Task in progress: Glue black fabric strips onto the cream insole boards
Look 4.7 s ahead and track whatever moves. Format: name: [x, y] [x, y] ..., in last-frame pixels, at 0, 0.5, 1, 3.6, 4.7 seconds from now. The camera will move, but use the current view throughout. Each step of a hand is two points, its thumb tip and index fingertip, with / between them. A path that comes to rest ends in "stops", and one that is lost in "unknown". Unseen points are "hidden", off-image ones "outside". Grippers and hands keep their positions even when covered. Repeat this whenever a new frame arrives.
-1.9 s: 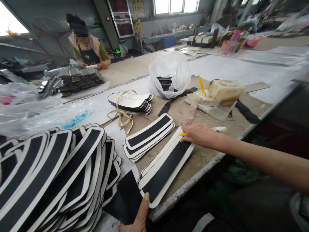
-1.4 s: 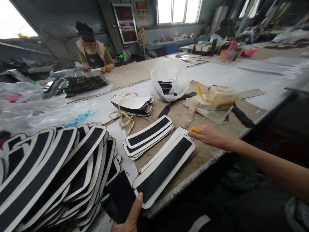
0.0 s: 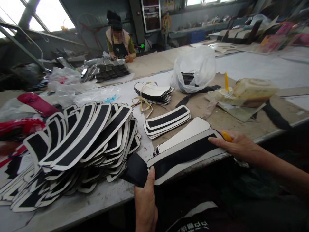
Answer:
yellow-handled glue brush: [232, 144] [234, 148] [230, 146] [215, 130] [183, 136]
cream insole board with black strip: [186, 157] [187, 158] [183, 156] [176, 140] [168, 118]
bunch of black fabric strips: [137, 171] [138, 171] [137, 169] [135, 157] [144, 152]
left hand: [152, 165]/[144, 160] [152, 168]/[144, 158] [152, 166]/[144, 157] [146, 151]/[144, 149] [161, 153]/[158, 152]
right hand: [208, 140]/[216, 145] [212, 139]/[216, 145] [209, 139]/[214, 142] [198, 118]/[204, 128] [182, 125]/[181, 135]

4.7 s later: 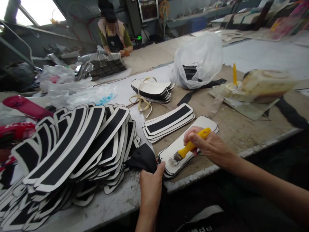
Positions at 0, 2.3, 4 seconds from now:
yellow-handled glue brush: [190, 146] [203, 180] [179, 147]
black fabric strip: hidden [174, 167] [184, 157]
bunch of black fabric strips: [144, 160] [156, 187] [160, 177]
left hand: [164, 161]/[160, 159] [185, 183]/[185, 190] [167, 185]/[168, 176]
right hand: [188, 133]/[186, 143] [178, 167]/[186, 171] [171, 155]/[175, 155]

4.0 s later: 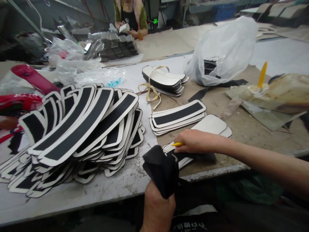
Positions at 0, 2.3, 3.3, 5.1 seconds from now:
yellow-handled glue brush: [186, 144] [249, 113] [277, 152] [275, 169]
cream insole board: [200, 131] [197, 139] [200, 162] [211, 163]
black fabric strip: [191, 155] [196, 139] [201, 162] [211, 163]
bunch of black fabric strips: [162, 171] [158, 166] [135, 167] [149, 169]
left hand: [168, 180]/[171, 171] [164, 167]/[161, 165] [156, 166]/[148, 156] [167, 170]/[154, 156]
right hand: [177, 151]/[180, 151] [225, 111]/[236, 115] [246, 134]/[245, 144] [248, 149]/[249, 156]

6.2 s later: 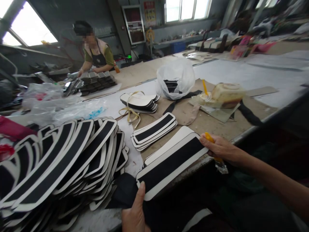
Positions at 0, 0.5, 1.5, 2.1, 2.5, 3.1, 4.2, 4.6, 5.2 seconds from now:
yellow-handled glue brush: [215, 151] [216, 146] [208, 147] [209, 145] [209, 150] hidden [206, 144] [203, 143] [198, 144]
cream insole board: [172, 166] [175, 167] [171, 164] [170, 163] [172, 160] [171, 158] [168, 155] [171, 150] [162, 153]
black fabric strip: [172, 166] [175, 167] [171, 164] [170, 163] [172, 160] [171, 158] [168, 155] [171, 150] [162, 153]
bunch of black fabric strips: [125, 193] [127, 189] [126, 187] [126, 184] [128, 183] [125, 184] [126, 174] [126, 179] hidden
left hand: [142, 180]/[139, 178] [142, 181]/[133, 173] [141, 179]/[133, 171] [142, 176]/[131, 170] [141, 180]/[134, 172] [138, 179]/[130, 170] [136, 168]/[132, 164] [130, 167]/[136, 169] unknown
right hand: [198, 142]/[205, 147] [196, 141]/[201, 146] [191, 140]/[195, 143] [191, 141]/[195, 144] [192, 139]/[199, 141] unknown

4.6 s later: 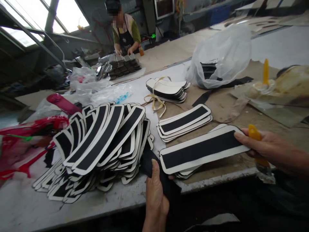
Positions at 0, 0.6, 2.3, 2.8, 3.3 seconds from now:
yellow-handled glue brush: [259, 152] [255, 154] [303, 82] [288, 97] [308, 97]
cream insole board: [204, 150] [194, 152] [180, 124] stops
black fabric strip: [204, 150] [194, 152] [180, 124] stops
right hand: [233, 135]/[246, 145] [235, 134]/[240, 141] [300, 63]/[290, 78] [284, 98]/[276, 98] outside/[298, 96]

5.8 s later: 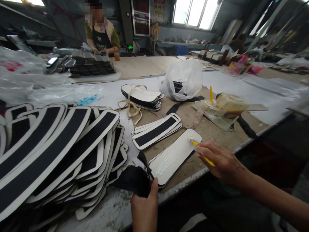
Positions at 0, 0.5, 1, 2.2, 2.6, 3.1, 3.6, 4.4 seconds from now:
yellow-handled glue brush: [202, 153] [181, 161] [209, 141] [206, 209] [203, 193] [202, 192] [211, 178] [195, 203]
bunch of black fabric strips: [135, 180] [135, 179] [134, 180] [163, 213] [159, 211] [157, 214] [157, 217] [154, 222]
black fabric strip: hidden hidden hidden [173, 204] [177, 186] [176, 189] [185, 181] [178, 210]
left hand: [155, 179]/[153, 183] [155, 180]/[153, 182] [156, 180]/[153, 183] [191, 217]/outside [188, 210]/[187, 215] [185, 212]/[191, 218] [184, 217]/outside [177, 227]/[166, 201]
right hand: [202, 158]/[194, 155] [184, 156]/[181, 158] [209, 143]/[204, 142] [183, 216]/[188, 207] [183, 186]/[186, 190] [183, 193]/[186, 205] [192, 165]/[194, 171] [178, 218]/[187, 224]

